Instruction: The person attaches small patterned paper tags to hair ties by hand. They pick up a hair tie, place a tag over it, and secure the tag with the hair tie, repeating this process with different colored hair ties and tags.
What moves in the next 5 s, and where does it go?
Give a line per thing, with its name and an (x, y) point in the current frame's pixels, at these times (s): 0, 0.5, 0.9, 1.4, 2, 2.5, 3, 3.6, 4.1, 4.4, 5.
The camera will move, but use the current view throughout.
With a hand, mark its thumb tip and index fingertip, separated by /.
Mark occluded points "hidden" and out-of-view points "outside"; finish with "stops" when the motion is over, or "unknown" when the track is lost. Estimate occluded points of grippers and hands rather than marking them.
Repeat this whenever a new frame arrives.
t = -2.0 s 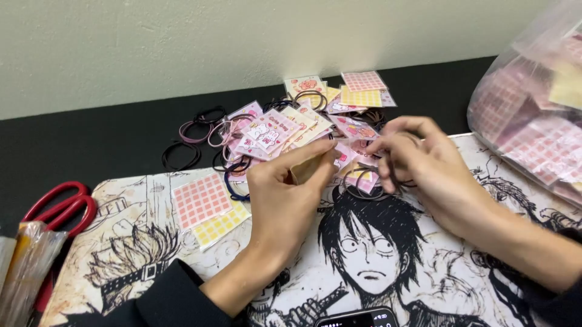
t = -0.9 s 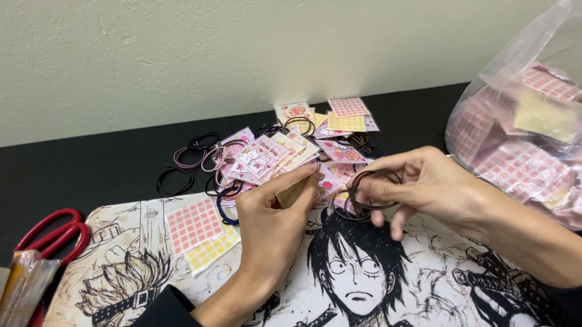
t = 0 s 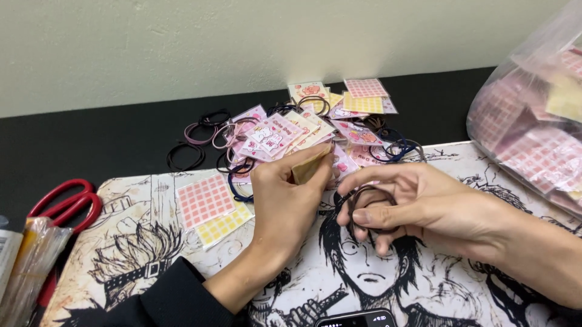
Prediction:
yellow gingham packet: (307, 169) (302, 163) (311, 166) (318, 167) (317, 167) (317, 166) (334, 154) (338, 152) (347, 148) stops
dark brown hair tie: (371, 209) (347, 154) (358, 157) (367, 150) (362, 152) (361, 155) (371, 148) (370, 154) hidden hidden hidden
left hand: (333, 158)/(330, 144) (329, 155)/(326, 136) (334, 160)/(330, 138) (343, 166)/(337, 137) (341, 162)/(337, 139) (341, 165)/(337, 137) (343, 160)/(342, 137) (339, 159)/(339, 139) (330, 150)/(325, 135) (329, 151)/(320, 133) (329, 153)/(318, 136)
right hand: (354, 221)/(334, 198) (337, 156)/(332, 144) (341, 159)/(340, 144) (344, 152)/(346, 142) (345, 152)/(343, 143) (340, 160)/(336, 145) (348, 146)/(343, 145) (344, 158)/(333, 147) (353, 145)/(338, 140) (342, 160)/(330, 142) (339, 166)/(328, 151)

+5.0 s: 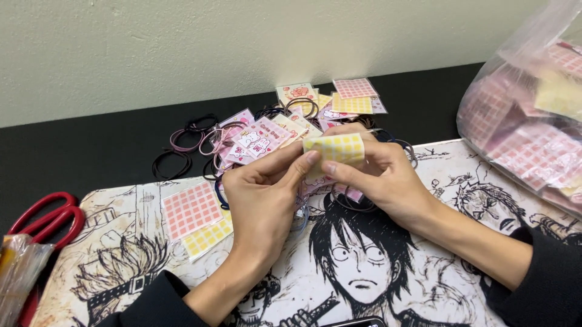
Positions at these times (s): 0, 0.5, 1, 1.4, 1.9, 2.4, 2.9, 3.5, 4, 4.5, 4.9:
yellow gingham packet: (334, 154) (330, 152) (314, 145) (332, 150) (330, 163) (330, 169) (330, 169) (330, 168) (338, 176) (347, 174) (347, 173)
left hand: (315, 157)/(305, 139) (314, 157)/(301, 135) (302, 151)/(284, 131) (335, 178)/(306, 120) (336, 165)/(341, 156) (329, 156)/(337, 152) (326, 157)/(334, 156) (325, 154)/(329, 144) (331, 165)/(336, 156) (350, 182)/(348, 164) (350, 182)/(350, 165)
right hand: (327, 169)/(316, 154) (328, 167)/(316, 160) (333, 157)/(320, 143) (351, 140)/(354, 105) (348, 146)/(346, 123) (351, 140)/(345, 136) (349, 142)/(342, 138) (349, 141)/(343, 141) (361, 153)/(354, 149) (373, 154)/(366, 149) (363, 163)/(358, 161)

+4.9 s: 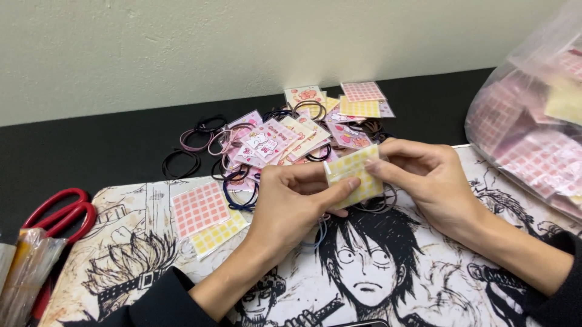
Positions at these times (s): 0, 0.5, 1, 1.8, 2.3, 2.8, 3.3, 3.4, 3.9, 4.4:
yellow gingham packet: (354, 176) (355, 177) (363, 188) (364, 188) (352, 178) (345, 183) (341, 181) (342, 179) (348, 174) (348, 168)
left hand: (357, 185)/(357, 168) (358, 183)/(357, 169) (368, 194)/(366, 188) (368, 196)/(368, 184) (351, 175)/(355, 168) (353, 178)/(352, 171) (350, 174)/(352, 173) (349, 174)/(351, 173) (344, 167)/(356, 162) (332, 161)/(351, 167)
right hand: (370, 166)/(365, 164) (397, 138)/(370, 148) (375, 164)/(363, 172) (368, 179)/(358, 174) (370, 165)/(361, 162) (366, 172)/(360, 169) (365, 166)/(360, 168) (366, 165)/(363, 169) (372, 158)/(367, 159) (386, 144)/(376, 131)

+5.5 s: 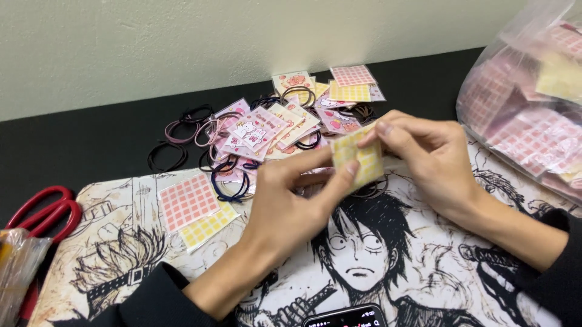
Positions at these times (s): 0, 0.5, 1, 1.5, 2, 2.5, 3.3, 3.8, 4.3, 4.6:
yellow gingham packet: (357, 157) (514, 131) (573, 41) (535, 54) (499, 67) stops
pink gingham cartoon packet: hidden hidden hidden hidden (354, 157) (345, 167) (347, 159) (346, 158) (347, 156) (351, 139)
left hand: (356, 171)/(359, 142) (476, 173)/(488, 102) (557, 162)/outside (426, 181)/(431, 144) (360, 184)/(356, 166) (342, 172)/(348, 157) (353, 165)/(371, 147) (340, 149)/(340, 136) (357, 167)/(358, 160) (348, 150)/(354, 151)
right hand: (380, 129)/(360, 144) (486, 85)/(499, 124) outside/(581, 30) (555, 47)/(539, 47) (365, 158)/(365, 149) (349, 170)/(347, 154) (372, 148)/(368, 129) (357, 160)/(362, 106) (364, 153)/(363, 136) (369, 142)/(366, 133)

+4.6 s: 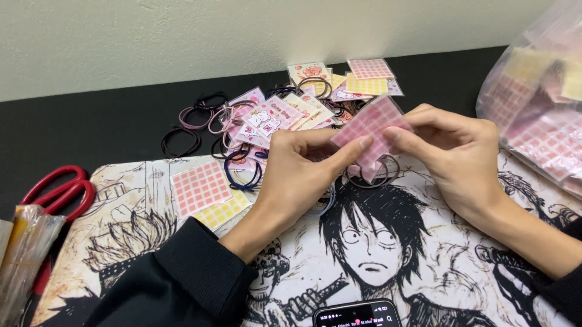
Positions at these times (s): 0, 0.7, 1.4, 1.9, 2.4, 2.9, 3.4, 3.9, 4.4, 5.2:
pink gingham cartoon packet: (372, 132) (364, 135) (389, 144) (360, 153) (361, 141) (365, 142) (367, 149) (334, 140) (322, 141) (318, 132)
grey-brown hair tie: (375, 171) (375, 171) (375, 171) (375, 171) (375, 171) (375, 171) (375, 171) (375, 171) (375, 174) (352, 134)
left hand: (370, 142)/(375, 144) (363, 134)/(362, 118) (378, 169)/(385, 145) (382, 159)/(377, 147) (370, 153)/(375, 144) (368, 156)/(376, 133) (360, 154)/(369, 127) (355, 147)/(359, 102) (351, 141)/(348, 121) (344, 127)/(342, 109)
right hand: (389, 136)/(387, 126) (403, 126)/(381, 114) (402, 131)/(387, 111) (378, 160)/(370, 139) (383, 143)/(377, 127) (381, 153)/(377, 127) (387, 139)/(386, 124) (389, 139)/(379, 125) (369, 170)/(369, 160) (358, 128)/(355, 113)

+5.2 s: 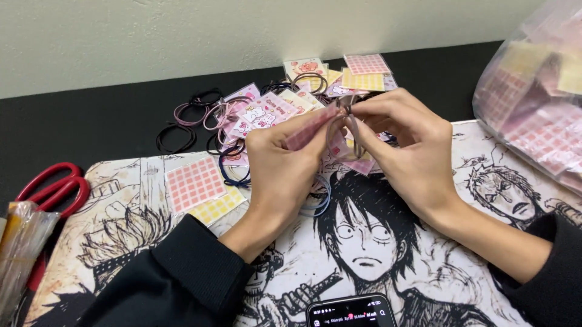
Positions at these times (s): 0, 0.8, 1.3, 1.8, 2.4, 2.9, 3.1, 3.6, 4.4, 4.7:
pink gingham cartoon packet: (312, 128) (325, 134) (322, 132) (323, 132) (334, 125) (350, 114) (352, 117) (353, 116) (343, 111) (344, 114)
grey-brown hair tie: (346, 130) (365, 135) (362, 133) (367, 127) (380, 115) (387, 106) hidden hidden hidden hidden
left hand: (337, 123)/(335, 105) (351, 137)/(345, 109) (350, 135)/(345, 110) (347, 136)/(345, 113) (351, 130)/(348, 115) (338, 118)/(332, 101) (341, 122)/(334, 106) (342, 123)/(335, 104) (329, 115)/(325, 100) (344, 135)/(327, 81)
right hand: (352, 124)/(349, 108) (357, 125)/(362, 108) (358, 118)/(348, 115) (343, 139)/(338, 117) (373, 110)/(354, 116) (376, 106)/(359, 111) (368, 113)/(349, 107) (355, 131)/(340, 113) (355, 130)/(344, 108) (373, 116)/(376, 78)

